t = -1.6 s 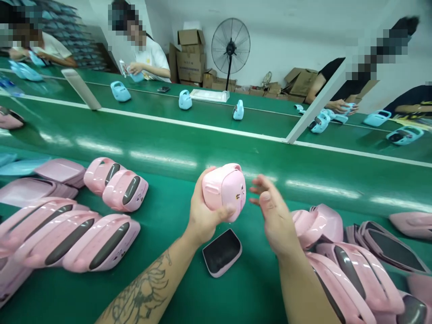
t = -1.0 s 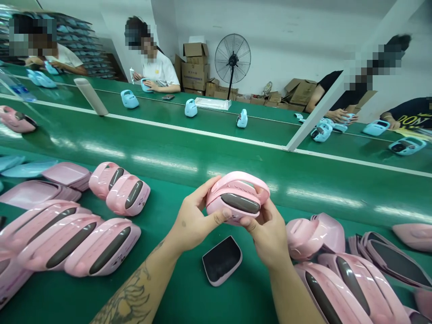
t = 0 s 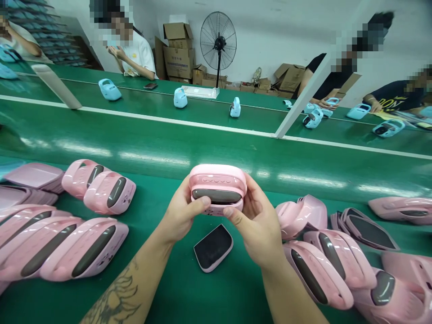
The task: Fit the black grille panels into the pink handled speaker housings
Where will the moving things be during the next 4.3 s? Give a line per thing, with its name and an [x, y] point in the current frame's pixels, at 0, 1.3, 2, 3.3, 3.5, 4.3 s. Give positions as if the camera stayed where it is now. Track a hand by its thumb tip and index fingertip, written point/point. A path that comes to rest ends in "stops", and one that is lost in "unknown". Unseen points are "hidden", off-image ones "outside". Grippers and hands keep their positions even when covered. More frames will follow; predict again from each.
pink handled speaker housing: [217, 189] [196, 204] [198, 201] [193, 214] [192, 216] [197, 218]
left hand: [211, 196]/[214, 173] [180, 229]/[190, 195] [192, 205]/[194, 189] [203, 219]/[193, 190] [202, 219]/[194, 192] [200, 209]/[198, 192]
right hand: [228, 203]/[238, 171] [219, 219]/[210, 183] [212, 210]/[219, 181] [202, 230]/[200, 195] [205, 231]/[197, 201] [201, 242]/[202, 194]

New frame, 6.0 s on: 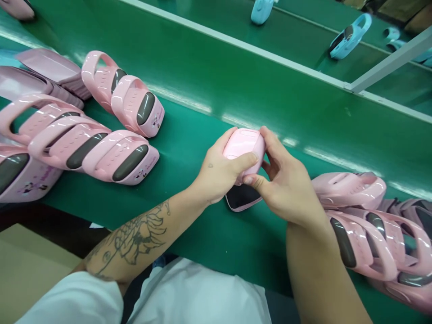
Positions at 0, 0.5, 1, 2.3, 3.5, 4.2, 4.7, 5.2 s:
pink handled speaker housing: [244, 154] [237, 125] [254, 140] [251, 142] [249, 152] [258, 151] [260, 148] [263, 150]
left hand: [262, 155]/[251, 134] [215, 111]/[233, 107] [244, 143]/[241, 116] [255, 165]/[240, 130] [246, 170]/[252, 131] [256, 166]/[276, 129] [257, 164]/[275, 136] [258, 166]/[280, 140]
right hand: [240, 176]/[259, 128] [260, 137]/[239, 135] [258, 165]/[274, 122] [283, 159]/[284, 117] [268, 152]/[263, 136] [262, 166]/[264, 133] [267, 163]/[267, 134] [269, 164]/[272, 124]

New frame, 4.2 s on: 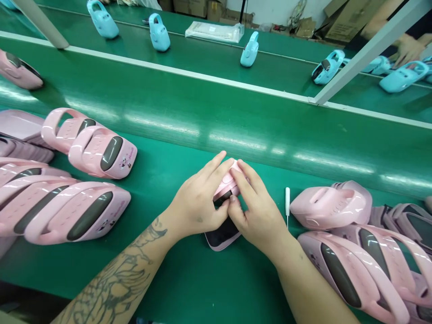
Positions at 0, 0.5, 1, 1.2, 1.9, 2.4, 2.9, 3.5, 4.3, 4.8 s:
left hand: [228, 198]/[238, 160] [229, 194]/[237, 167] [231, 197]/[243, 171] [230, 199]/[243, 174] [232, 194]/[232, 169] [232, 197]/[225, 170] [234, 190]/[224, 172] [227, 194]/[222, 168] [231, 195]/[223, 170] [233, 196]/[227, 167]
right hand: [234, 196]/[227, 166] [238, 194]/[230, 166] [240, 194]/[234, 156] [239, 196]/[229, 153] [232, 189]/[214, 168] [229, 194]/[220, 168] [231, 189]/[215, 172] [231, 197]/[224, 158] [234, 192]/[224, 166] [236, 191]/[222, 169]

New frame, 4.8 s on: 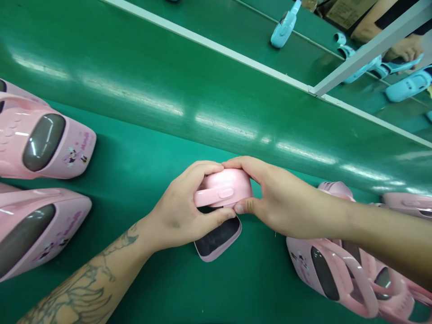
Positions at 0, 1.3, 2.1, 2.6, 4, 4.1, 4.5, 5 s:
pink handled speaker housing: [224, 189] [216, 184] [218, 185] [215, 184] outside outside outside outside
left hand: [232, 207]/[227, 173] [228, 206]/[220, 171] [224, 208]/[217, 165] [219, 204]/[214, 161] outside outside outside outside
right hand: [236, 202]/[220, 173] [227, 201]/[215, 164] [227, 210]/[225, 162] [226, 203]/[224, 159] outside/[268, 317] outside/[259, 308] outside outside

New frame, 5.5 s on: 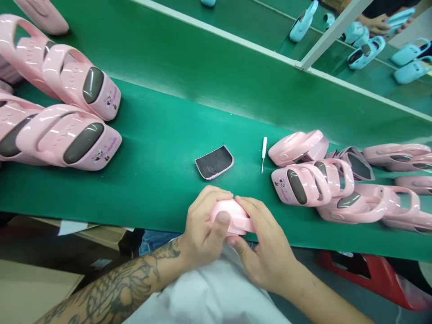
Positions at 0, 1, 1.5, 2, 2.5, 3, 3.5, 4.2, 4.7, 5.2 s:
pink handled speaker housing: [231, 218] [223, 165] [238, 112] [233, 117] [232, 131] [234, 84] [265, 92] stops
pink handled speaker housing: [43, 14] [43, 14] [43, 14] [43, 14] [43, 14] [43, 14] [43, 14] [153, 39] [175, 88] [192, 108]
left hand: [228, 218]/[237, 198] [153, 167]/[202, 144] unknown
right hand: [229, 235]/[234, 200] [269, 192]/[250, 149] unknown

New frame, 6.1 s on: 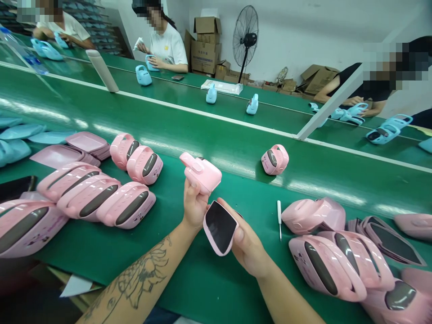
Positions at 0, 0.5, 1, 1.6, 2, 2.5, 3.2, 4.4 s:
pink handled speaker housing: [201, 173] [229, 195] [239, 196] [230, 201] [232, 205] [233, 207] [233, 211] [233, 211]
pink-edged black grille panel: [220, 227] [248, 208] [252, 213] [239, 205] [241, 211] [242, 214] [243, 220] [242, 218]
left hand: [197, 179]/[198, 164] [220, 205]/[233, 180] unknown
right hand: [238, 226]/[219, 201] [262, 197]/[246, 190] [262, 195]/[243, 190] [231, 231]/[255, 184] [231, 230]/[249, 188] [234, 234]/[250, 190] [234, 238]/[250, 192] [226, 243]/[248, 191]

